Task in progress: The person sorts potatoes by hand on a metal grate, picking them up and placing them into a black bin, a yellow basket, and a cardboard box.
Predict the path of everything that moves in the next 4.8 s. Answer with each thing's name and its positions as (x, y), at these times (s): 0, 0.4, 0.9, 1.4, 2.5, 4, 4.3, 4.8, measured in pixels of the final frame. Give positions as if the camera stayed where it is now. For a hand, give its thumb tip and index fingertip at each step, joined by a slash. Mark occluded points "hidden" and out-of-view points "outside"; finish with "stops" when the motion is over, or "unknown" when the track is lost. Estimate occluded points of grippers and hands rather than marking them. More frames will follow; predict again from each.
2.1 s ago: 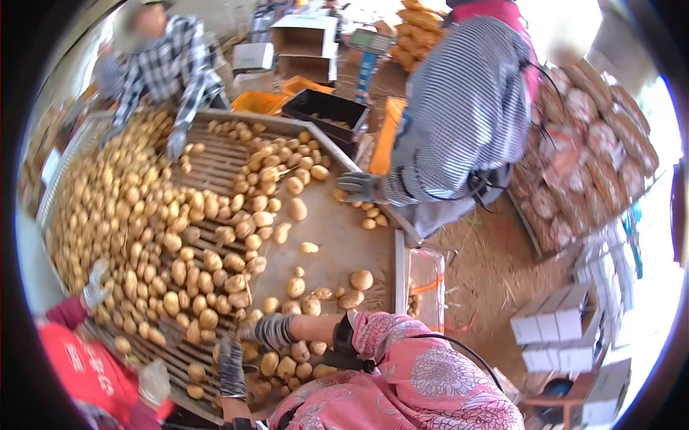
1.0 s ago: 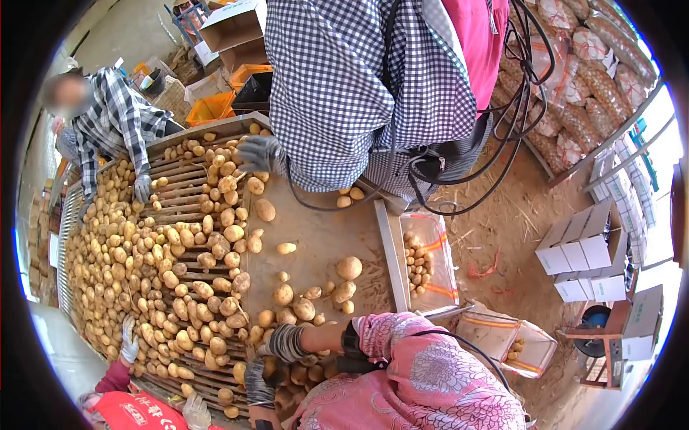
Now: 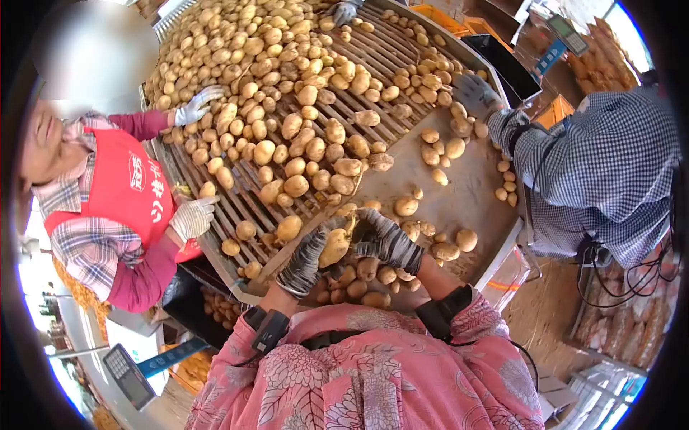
oblong yellow potato: (335, 247) (323, 267) (297, 248) (286, 228) (277, 288) hidden hidden hidden
tan potato: hidden hidden hidden (260, 178) (265, 258) hidden hidden hidden
round brown potato: hidden hidden (303, 187) (286, 168) (291, 253) hidden hidden hidden
round golden potato: hidden hidden hidden hidden hidden (285, 244) (294, 249) (259, 264)
left hand: (324, 229)/(342, 223) (318, 248)/(331, 232) (282, 233)/(291, 230) (270, 206)/(262, 185) (249, 257)/(269, 242) (234, 287)/(251, 273) (280, 250)/(291, 236) (238, 251)/(253, 246)
right hand: (353, 247)/(352, 216) (330, 263)/(337, 255) (320, 242)/(317, 229) (294, 192)/(285, 181) (290, 244)/(292, 230) (290, 265)/(280, 238) (300, 254)/(296, 227) (329, 232)/(323, 217)

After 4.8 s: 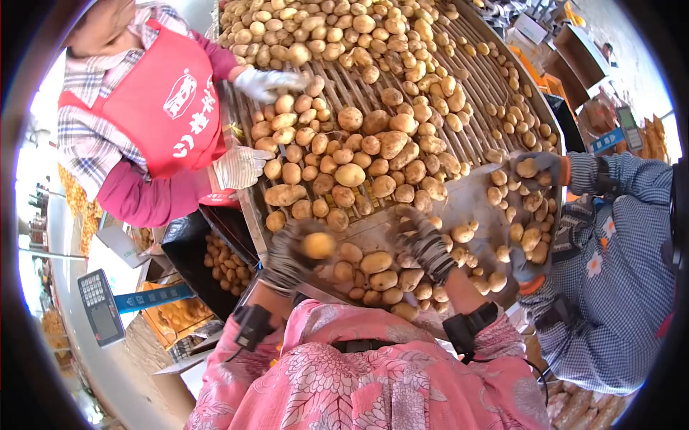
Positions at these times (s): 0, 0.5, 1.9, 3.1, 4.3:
left hand: (300, 223)/(315, 223) (280, 201)/(281, 179) (267, 314)/(265, 316) (387, 295)/(387, 274) (431, 226)/(441, 238)
right hand: (397, 235)/(395, 218) (442, 251)/(442, 241) (476, 259)/(475, 254) (437, 299)/(448, 277) (462, 264)/(469, 247)

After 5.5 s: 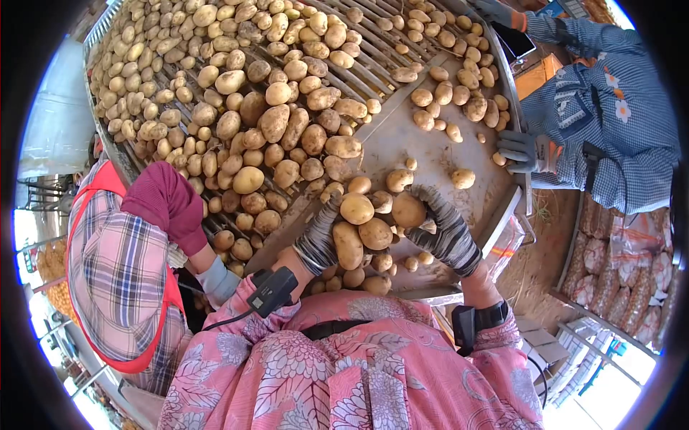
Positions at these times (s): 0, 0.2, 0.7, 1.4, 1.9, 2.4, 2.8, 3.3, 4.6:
handful of large potatoes: (361, 228) (360, 233) (363, 239) (343, 271) (246, 337) hidden hidden hidden hidden
large yellow potato: hidden hidden hidden (385, 178) (370, 212) (338, 222) (284, 254) (216, 285) hidden
left hand: (342, 191)/(363, 194) (341, 193)/(363, 197) (347, 197)/(376, 204) (327, 254)/(358, 244) (236, 345)/(241, 324) (300, 379)/(291, 370) (268, 312)/(253, 261) (241, 300)/(192, 264) (209, 377)/(211, 373)
right hand: (409, 235)/(414, 190) (402, 238)/(402, 196) (367, 232)/(367, 191) (432, 180)/(373, 169) (350, 170)/(333, 154) (343, 241)/(337, 219) (290, 275)/(269, 235) (370, 228)/(362, 200) (368, 222)/(364, 204)

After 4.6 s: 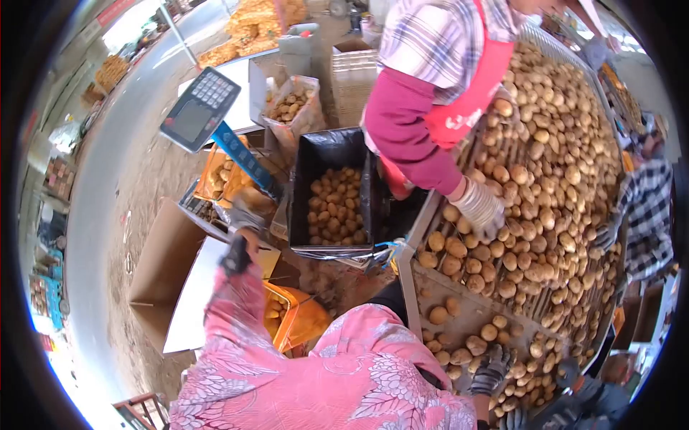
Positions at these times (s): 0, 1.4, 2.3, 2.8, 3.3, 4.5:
large oval brown potato: hidden hidden hidden (533, 306) (515, 338) (483, 310)
pair of long brown potatoes: hidden hidden hidden (550, 335) (547, 334) (501, 311)
left hand: (250, 207)/(251, 209) (483, 290)/(508, 270) (538, 261)/(546, 246) (539, 279)/(542, 305) (536, 320)/(538, 332) (500, 279)/(505, 296)
right hand: (488, 353)/(498, 345) (529, 312)/(545, 302) (533, 306)/(545, 288) (565, 342)/(556, 324) (537, 345)/(554, 333) (535, 354)/(543, 347)

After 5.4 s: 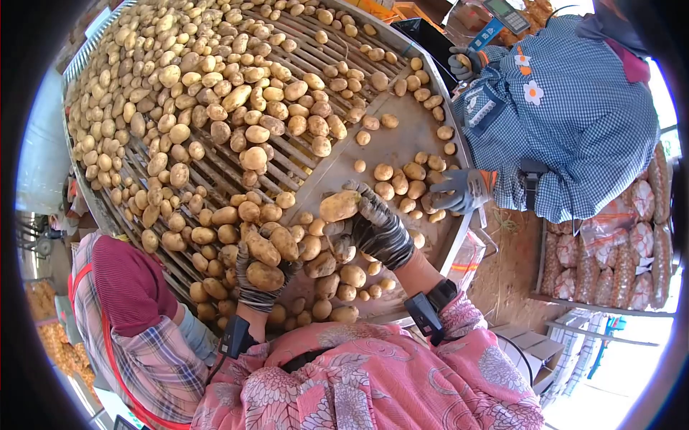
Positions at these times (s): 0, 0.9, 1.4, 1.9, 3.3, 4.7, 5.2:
large oval brown potato: (265, 276) (248, 307) (221, 426) hidden hidden hidden hidden
pair of long brown potatoes: (271, 244) (248, 274) (213, 408) hidden hidden hidden hidden
oblong tan potato: (339, 205) (335, 237) hidden hidden hidden hidden hidden
left hand: (224, 255)/(252, 246) (215, 272)/(243, 259) (202, 423)/(228, 417) (279, 412)/(282, 410) (287, 261)/(300, 257) (277, 270)/(296, 256) (274, 263)/(298, 248)
right hand: (370, 204)/(343, 188) (338, 236)/(336, 223) (319, 242)/(307, 222) (330, 235)/(325, 226) (306, 262)/(307, 235) (302, 286)/(294, 246) (301, 306)/(278, 257)

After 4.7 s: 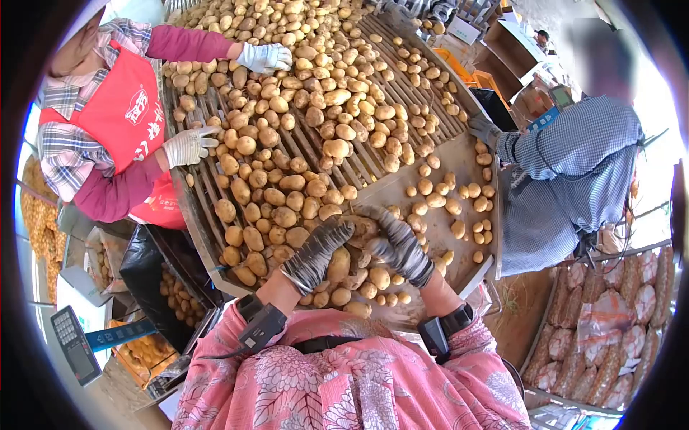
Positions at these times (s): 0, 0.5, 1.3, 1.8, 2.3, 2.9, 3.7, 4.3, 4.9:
long tan potato: (338, 264) (345, 272) (355, 259) (363, 242) (381, 234) (368, 244) (357, 260) (349, 262) (348, 253)
large dirt-patched potato: (361, 229) (365, 233) (369, 224) (388, 215) (395, 198) (385, 205) (369, 212) (371, 224) (364, 219)
left hand: (348, 222)/(361, 223) (343, 219)/(361, 221) (353, 206)/(370, 210) (384, 209)/(390, 201) (384, 183)/(396, 190) (378, 204)/(384, 205) (348, 197)/(379, 229) (357, 218)/(371, 219) (352, 211)/(369, 216)
right hand: (363, 242)/(363, 214) (359, 254)/(359, 208) (377, 200)/(369, 190) (410, 191)/(412, 171) (419, 196)/(401, 183) (376, 220)/(389, 185) (385, 217)/(387, 194) (363, 251)/(373, 196) (372, 198)/(364, 188)

